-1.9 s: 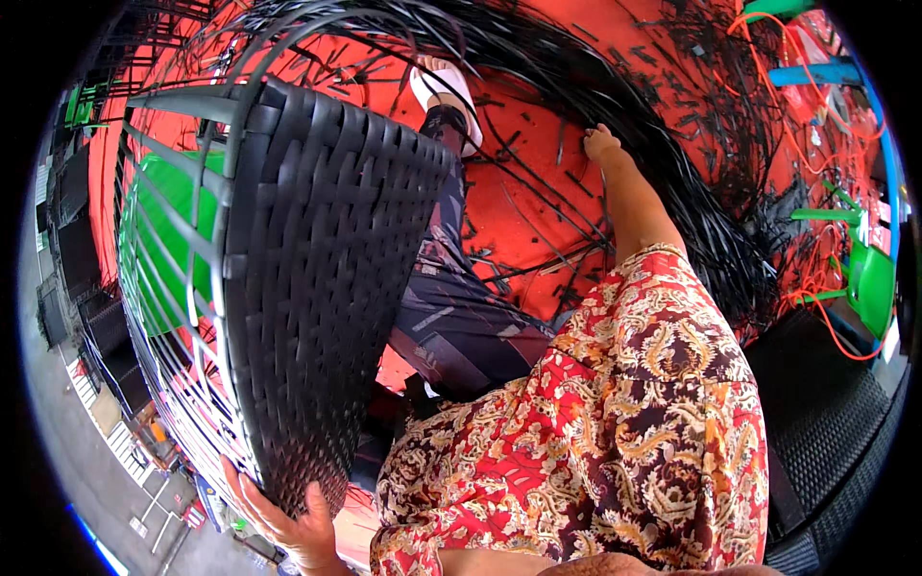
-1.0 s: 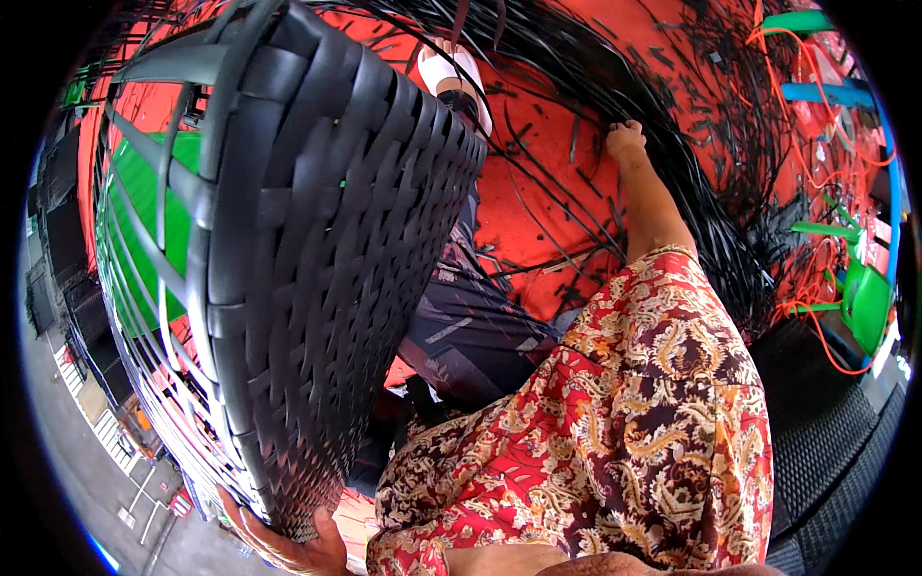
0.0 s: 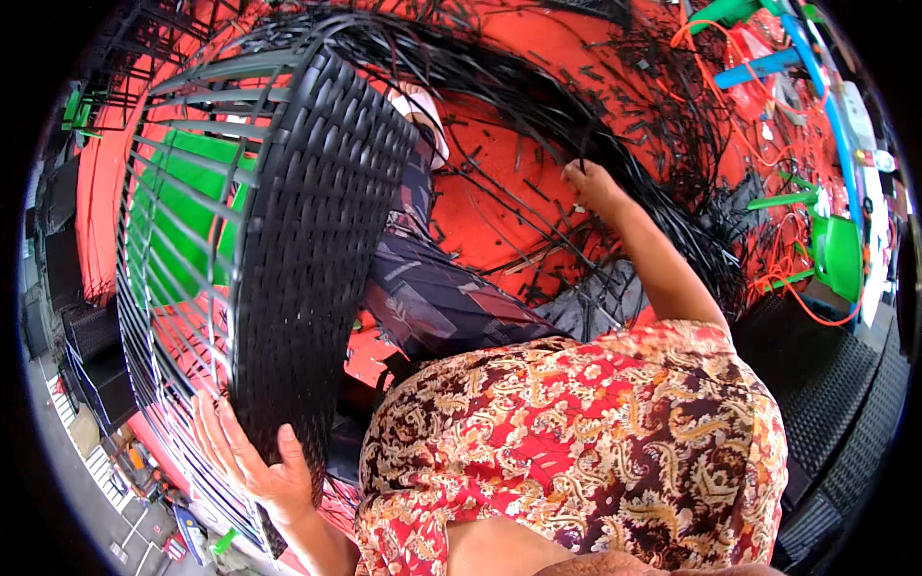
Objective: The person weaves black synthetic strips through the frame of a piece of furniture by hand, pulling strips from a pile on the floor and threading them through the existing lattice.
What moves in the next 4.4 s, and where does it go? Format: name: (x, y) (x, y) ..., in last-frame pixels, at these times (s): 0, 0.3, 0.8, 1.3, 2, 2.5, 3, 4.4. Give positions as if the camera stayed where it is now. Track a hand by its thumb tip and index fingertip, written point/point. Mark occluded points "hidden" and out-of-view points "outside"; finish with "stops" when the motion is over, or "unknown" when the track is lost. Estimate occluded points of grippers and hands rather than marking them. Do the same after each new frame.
long black synthetic weaving strip: (573, 163) (472, 255) (561, 252) (409, 159) (468, 226) (470, 189) (454, 248) (422, 242)
left hand: (281, 426)/(218, 397) (389, 246)/(423, 240) (311, 151)/(338, 131) (418, 191)/(457, 184) (331, 187)/(367, 164) (306, 196)/(343, 169) (352, 185)/(390, 149) (411, 208)/(436, 188)
right hand: (566, 170)/(565, 183) (491, 309)/(506, 299) (639, 273)/(639, 276) (453, 137)/(433, 140) (587, 265)/(594, 273) (633, 287)/(638, 286) (475, 175)/(484, 163) (352, 232)/(349, 224)

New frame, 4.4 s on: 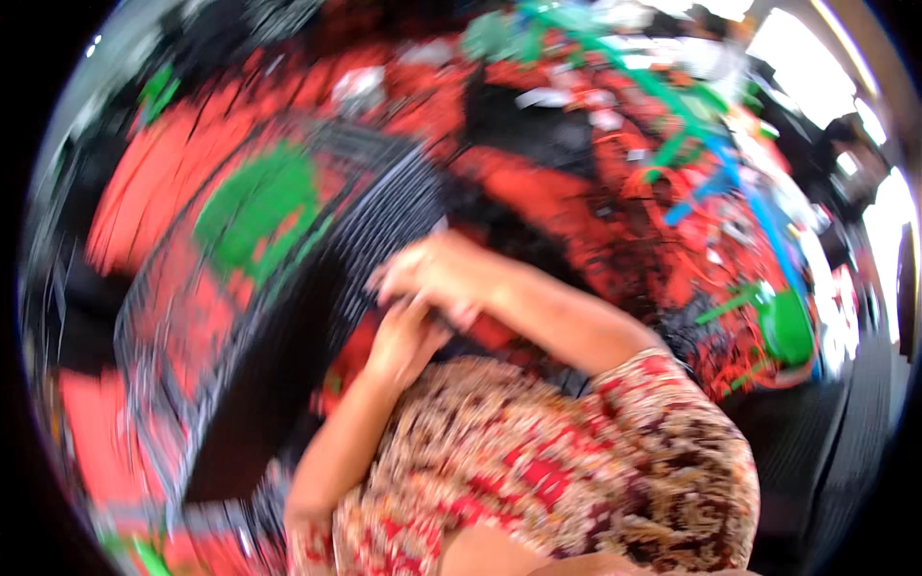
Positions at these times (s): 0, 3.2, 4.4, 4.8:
long black synthetic weaving strip: (436, 314) (478, 149) (403, 309) (397, 307)
right hand: (393, 288)/(386, 290) (819, 151)/(821, 151) (405, 318)/(406, 319) (402, 314)/(404, 327)

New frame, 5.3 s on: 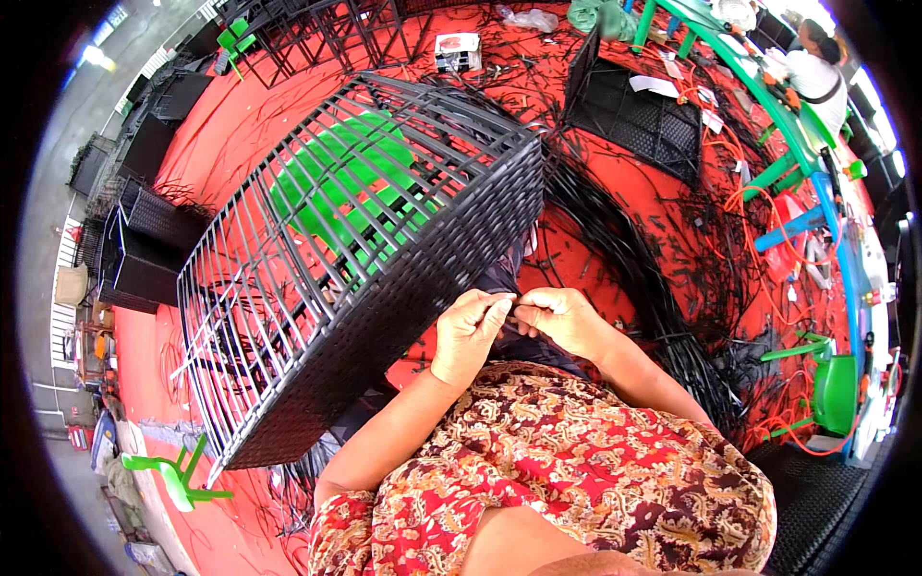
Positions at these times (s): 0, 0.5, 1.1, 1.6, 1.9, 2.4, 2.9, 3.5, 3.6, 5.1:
long black synthetic weaving strip: (514, 301) (512, 295) (560, 112) (520, 102) (514, 100) (499, 117) (486, 124) (454, 122) (452, 123) (443, 156)
left hand: (506, 305)/(512, 301) (506, 300)/(507, 294) (460, 176)/(457, 171) (463, 158)/(461, 152) (473, 140)/(467, 141) (487, 141)/(474, 130) (482, 135)/(469, 118) (450, 126)/(454, 124) (448, 126)/(452, 125) (435, 171)/(431, 167)
right hand: (519, 312)/(517, 322) (517, 303)/(516, 315) (575, 119)/(573, 130) (521, 90)/(525, 100) (521, 90)/(530, 98) (511, 112)/(518, 113) (495, 126)/(500, 123) (455, 126)/(458, 130) (452, 127)/(458, 132) (447, 147)/(469, 144)

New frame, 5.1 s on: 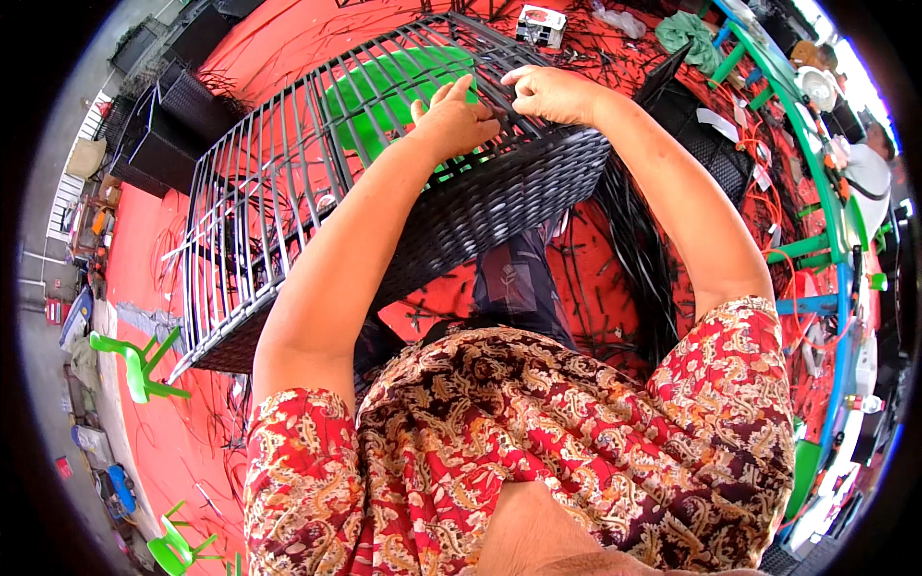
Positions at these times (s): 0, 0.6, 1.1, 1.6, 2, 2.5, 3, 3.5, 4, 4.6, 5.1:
long black synthetic weaving strip: (507, 115) (474, 109) (478, 122) (435, 122) (458, 135) (436, 136) (417, 164) (411, 161) (417, 158) (426, 154) (425, 162)
left hand: (495, 126)/(490, 122) (467, 106)/(470, 113) (473, 135)/(473, 121) (421, 130)/(417, 127) (444, 149)/(438, 137) (439, 144)/(443, 141) (402, 201)/(405, 188) (389, 172)/(388, 162) (410, 165)/(408, 162) (417, 167)/(420, 157) (421, 176)/(419, 171)
right hand: (514, 108)/(536, 112) (478, 107)/(493, 115) (485, 124)/(506, 125) (444, 119)/(470, 130) (457, 127)/(480, 135) (434, 137)/(432, 137) (430, 156)/(444, 148) (419, 149)/(436, 149) (419, 156)/(436, 156) (433, 158)/(441, 154) (440, 172)/(445, 167)

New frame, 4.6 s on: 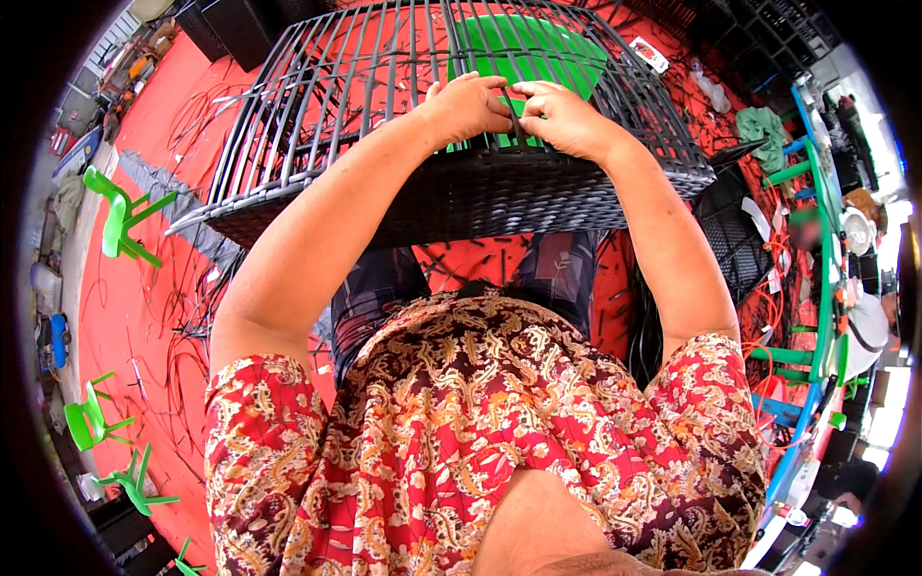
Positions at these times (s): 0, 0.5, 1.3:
left hand: (504, 129)/(508, 121) (504, 137)/(501, 133) (488, 145)/(491, 135)

